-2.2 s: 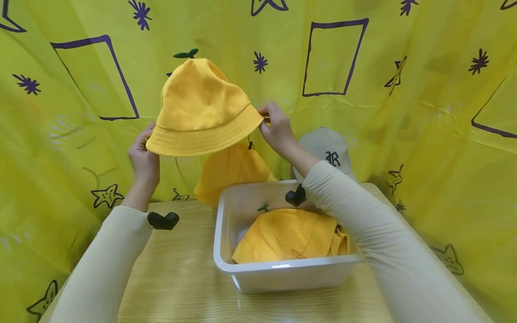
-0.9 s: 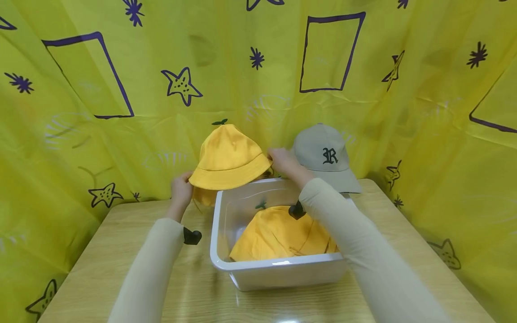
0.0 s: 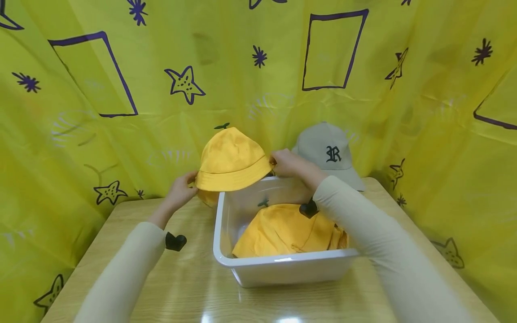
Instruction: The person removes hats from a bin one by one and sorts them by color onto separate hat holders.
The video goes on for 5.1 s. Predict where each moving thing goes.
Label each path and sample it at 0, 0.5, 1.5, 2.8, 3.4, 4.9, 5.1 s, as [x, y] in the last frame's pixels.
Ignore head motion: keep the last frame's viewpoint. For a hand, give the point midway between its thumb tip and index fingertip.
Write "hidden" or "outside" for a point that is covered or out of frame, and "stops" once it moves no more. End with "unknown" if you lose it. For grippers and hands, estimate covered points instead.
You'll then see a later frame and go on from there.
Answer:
left hand: [201, 180] [206, 176] [263, 155] [306, 195] [305, 205] [289, 218] [286, 215]
right hand: [278, 168] [276, 169] [300, 175] [326, 232] stops

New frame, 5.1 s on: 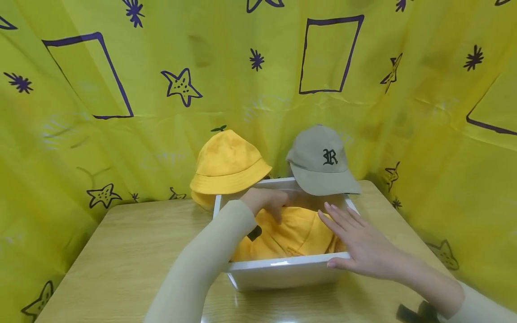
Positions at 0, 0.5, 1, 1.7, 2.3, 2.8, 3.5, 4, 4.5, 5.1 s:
yellow bucket hat with green sprout: [288, 234] [287, 231] [285, 220] [285, 197] [279, 191] [278, 197] [297, 202] [303, 182] [290, 156] [276, 118]
left hand: [283, 218] [286, 211] [294, 201] [283, 172] [282, 163] [278, 165] [275, 165] [276, 193] [237, 186] [222, 152]
right hand: [326, 237] [327, 237] [329, 227] [339, 193] [329, 186] [325, 191] [321, 165] [334, 147] [346, 138] [351, 121]

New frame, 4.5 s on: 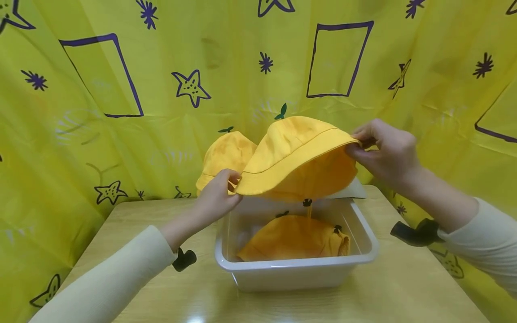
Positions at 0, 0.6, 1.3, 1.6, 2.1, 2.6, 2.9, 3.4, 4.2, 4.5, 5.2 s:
yellow bucket hat with green sprout: [299, 158] [288, 120] [242, 66] [221, 70] [221, 98] [229, 125] [231, 137] [234, 157] stops
left hand: [243, 186] [230, 153] [180, 104] [167, 103] [177, 126] [190, 148] [195, 158] [200, 177] [204, 182] [209, 181] [228, 161]
right hand: [355, 141] [361, 125] [318, 83] [291, 87] [279, 111] [280, 131] [281, 145] [280, 162] [278, 163] [276, 156] [278, 152]

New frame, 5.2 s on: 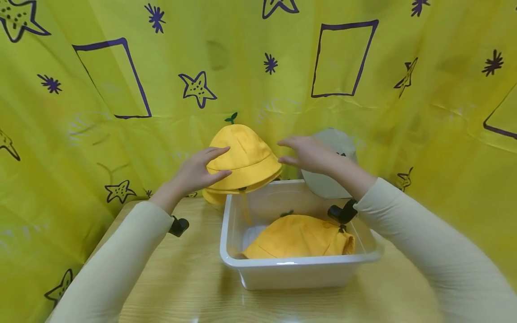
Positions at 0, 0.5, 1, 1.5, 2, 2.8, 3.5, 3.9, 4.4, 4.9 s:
yellow bucket hat with green sprout: [298, 238] [298, 238] [298, 238] [298, 238] [298, 238] [298, 238] [308, 240] [306, 239] [297, 232] [287, 227]
left hand: [233, 161] [260, 154] [290, 162] [318, 183] [330, 207] [342, 236] [344, 243] [333, 240] [322, 228] [305, 215]
right hand: [282, 152] [293, 159] [315, 176] [339, 209] [345, 243] unknown

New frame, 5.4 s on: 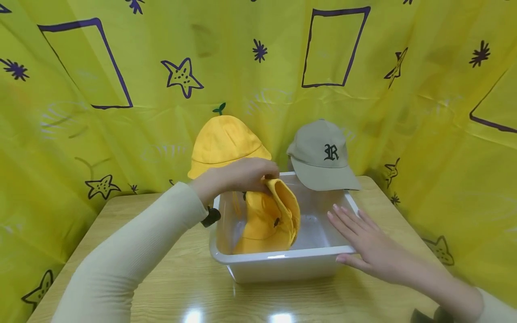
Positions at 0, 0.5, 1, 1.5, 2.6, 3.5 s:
yellow bucket hat with green sprout: [269, 216] [274, 204] [270, 202] [271, 198] [280, 181] [250, 134]
left hand: [274, 192] [261, 175] [253, 170] [237, 175] [245, 217] [222, 176]
right hand: [336, 236] [316, 207] [287, 180] [308, 194] [323, 142] [318, 133]

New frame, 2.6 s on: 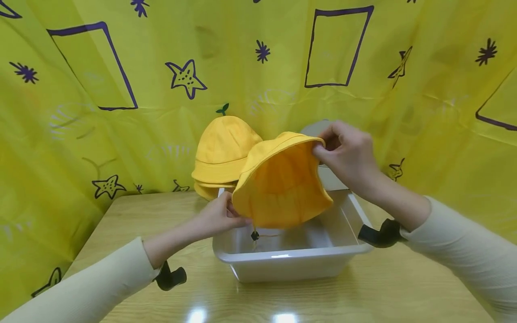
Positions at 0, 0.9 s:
yellow bucket hat with green sprout: [280, 180] [250, 136]
left hand: [248, 217] [225, 176]
right hand: [325, 142] [319, 133]

